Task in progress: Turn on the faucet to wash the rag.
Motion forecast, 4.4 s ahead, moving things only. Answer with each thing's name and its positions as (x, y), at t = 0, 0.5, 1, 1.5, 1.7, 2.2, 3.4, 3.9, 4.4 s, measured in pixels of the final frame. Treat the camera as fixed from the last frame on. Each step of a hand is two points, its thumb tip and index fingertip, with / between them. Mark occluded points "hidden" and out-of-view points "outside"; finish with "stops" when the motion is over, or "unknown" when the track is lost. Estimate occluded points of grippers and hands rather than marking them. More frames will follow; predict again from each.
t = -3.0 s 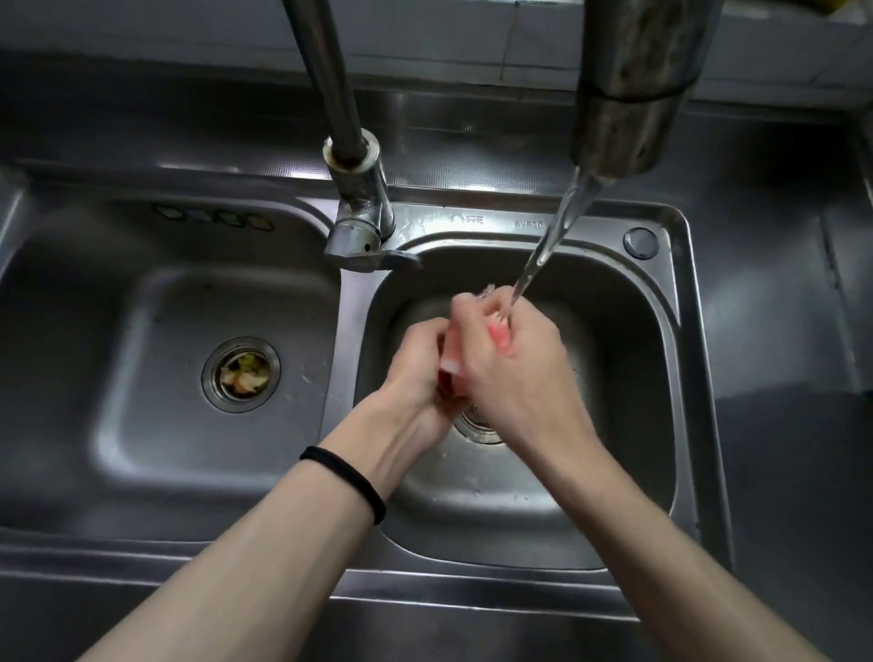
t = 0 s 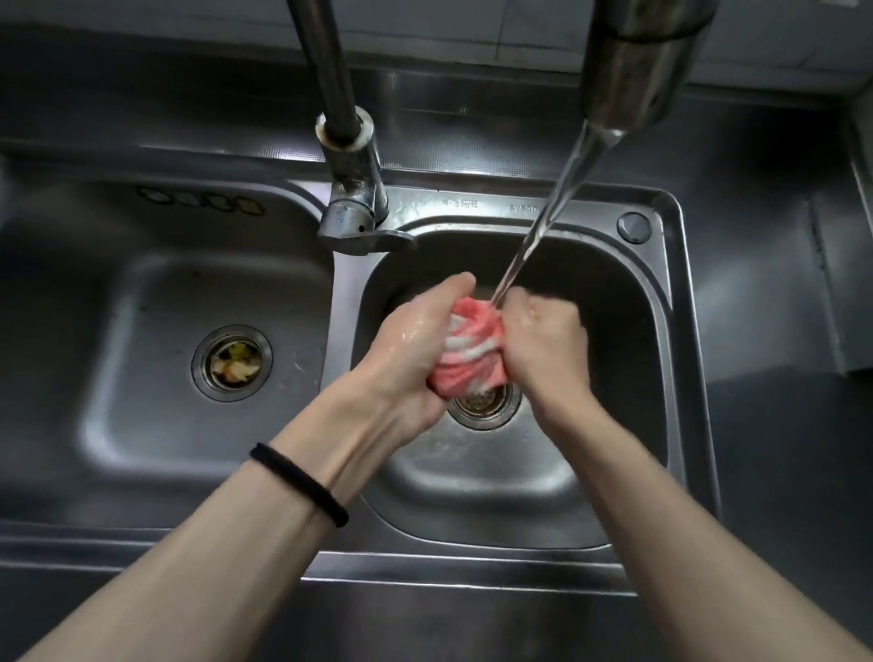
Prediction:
pink and white rag: (471, 349) (468, 359) (480, 363) (493, 366) (489, 354) (482, 336) (481, 360) (475, 388) (470, 408)
left hand: (482, 286)/(497, 315) (441, 320)/(449, 329) unknown
right hand: (514, 282)/(500, 340) (494, 308)/(472, 339) unknown

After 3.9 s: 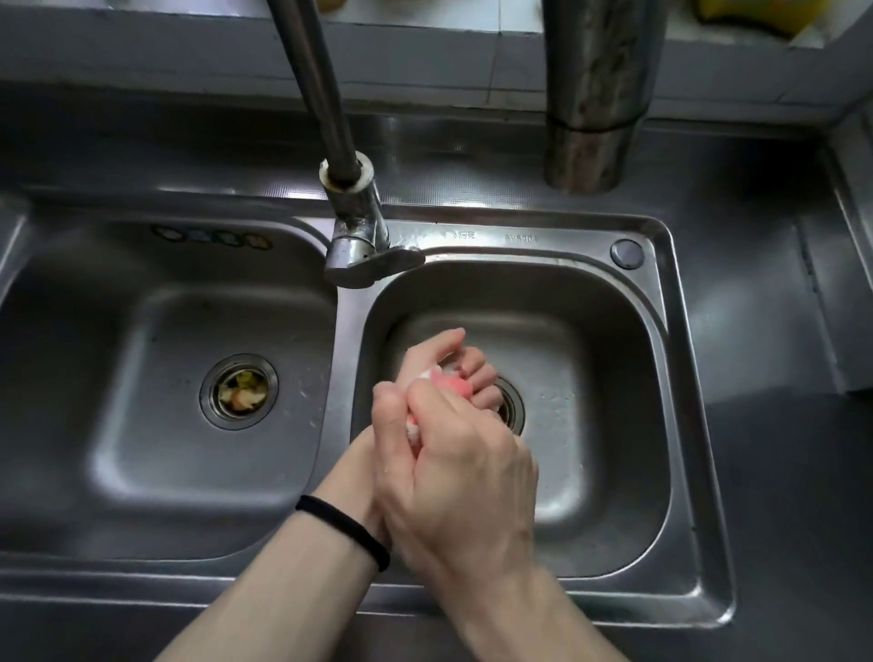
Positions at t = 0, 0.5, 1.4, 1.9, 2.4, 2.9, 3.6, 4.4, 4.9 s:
pink and white rag: (474, 414) (471, 433) (503, 413) (464, 410) (487, 442) (460, 468) (480, 452) hidden hidden

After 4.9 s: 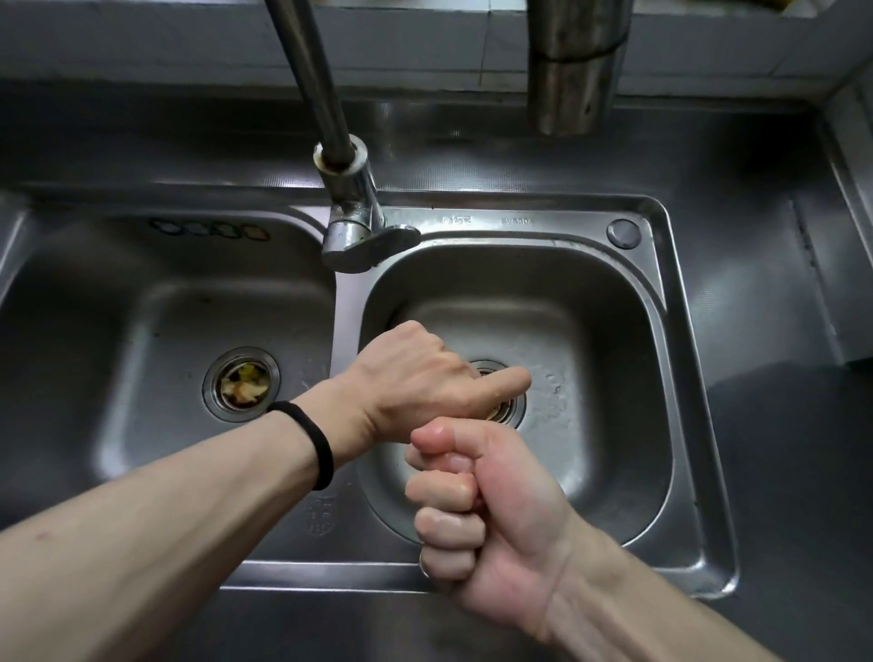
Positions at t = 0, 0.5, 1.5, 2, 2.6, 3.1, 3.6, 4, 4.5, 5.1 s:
pink and white rag: hidden (476, 374) (505, 403) (539, 408) (542, 383) (539, 352) (496, 419) (496, 375) (430, 396) (363, 357)
left hand: (462, 387)/(481, 372) (480, 419)/(472, 389) (477, 399)/(475, 412) (391, 347)/(399, 372) (471, 315)/(467, 345) (498, 337)/(490, 366) (509, 303)/(517, 386) (507, 376)/(488, 396) (476, 335)/(488, 336) (345, 199)/(389, 229)
right hand: (410, 446)/(467, 471) (538, 410)/(545, 393) (536, 378)/(541, 392) (673, 355)/(649, 371) (608, 355)/(582, 371) (573, 331)/(540, 335) (520, 379)/(495, 383) (477, 439)/(446, 430) (477, 394)/(452, 335) (480, 409)/(480, 418)

